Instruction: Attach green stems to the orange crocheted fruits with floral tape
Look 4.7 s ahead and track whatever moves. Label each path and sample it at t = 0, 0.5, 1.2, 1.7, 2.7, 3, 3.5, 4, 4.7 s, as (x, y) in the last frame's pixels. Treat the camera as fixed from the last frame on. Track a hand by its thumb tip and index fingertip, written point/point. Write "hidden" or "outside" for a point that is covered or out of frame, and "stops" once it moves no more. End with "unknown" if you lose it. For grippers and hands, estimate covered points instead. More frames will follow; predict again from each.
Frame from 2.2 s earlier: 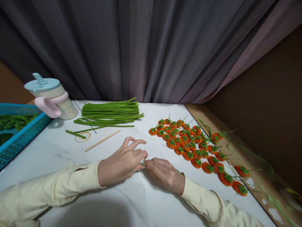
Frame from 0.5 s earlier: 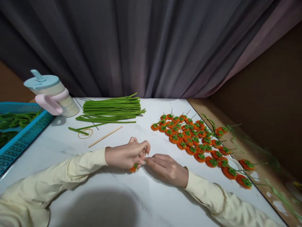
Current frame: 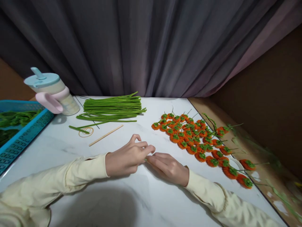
left hand: (140, 157)/(151, 157) (147, 161)/(148, 154) (143, 155)/(155, 152) (143, 155)/(152, 152) (144, 154)/(142, 160) (147, 156)/(138, 164) (140, 154)/(151, 159) (145, 157)/(149, 152) (143, 156)/(157, 149)

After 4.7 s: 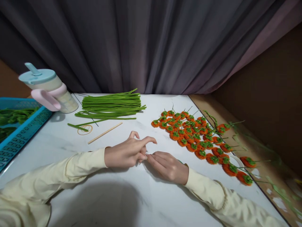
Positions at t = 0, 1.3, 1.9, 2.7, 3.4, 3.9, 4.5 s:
left hand: (143, 154)/(157, 146) (140, 148)/(155, 149) (145, 154)/(151, 151) (145, 157)/(150, 155) (140, 157)/(154, 154) (143, 155)/(153, 153) (149, 158)/(158, 150)
right hand: (153, 162)/(145, 158) (152, 158)/(147, 156) (155, 161)/(146, 158) (153, 161)/(147, 157) (152, 161)/(147, 159) (150, 158)/(146, 158) (151, 165)/(149, 166)

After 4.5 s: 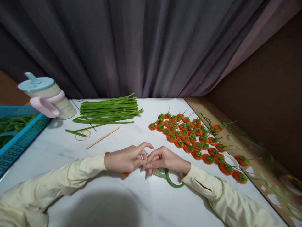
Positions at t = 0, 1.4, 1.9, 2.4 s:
orange crocheted fruit with green stem: (126, 173) (130, 189) (129, 191) (135, 176)
left hand: (146, 161)/(155, 152) (160, 180)/(153, 169) (159, 184)/(154, 169) (150, 162)/(154, 153)
right hand: (148, 167)/(146, 169) (160, 187)/(155, 186) (163, 190)/(157, 190) (163, 183)/(148, 180)

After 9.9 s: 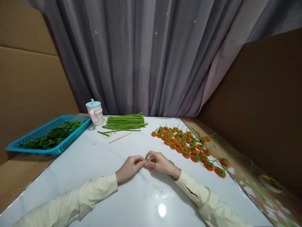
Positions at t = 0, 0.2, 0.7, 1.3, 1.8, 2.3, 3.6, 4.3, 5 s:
left hand: (146, 161)/(147, 165) (145, 159)/(146, 164) (143, 157)/(145, 161) (143, 160)/(145, 161) (144, 162)/(147, 162) (141, 161)/(145, 161) (142, 161)/(145, 162) (144, 161)/(148, 158) (143, 161)/(147, 162)

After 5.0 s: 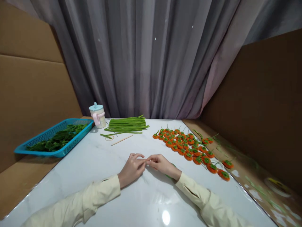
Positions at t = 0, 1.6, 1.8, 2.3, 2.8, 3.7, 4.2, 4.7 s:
right hand: (145, 162)/(145, 165) (147, 160)/(146, 158) (146, 160)/(144, 159) (147, 160)/(149, 160) (147, 161)/(147, 163) stops

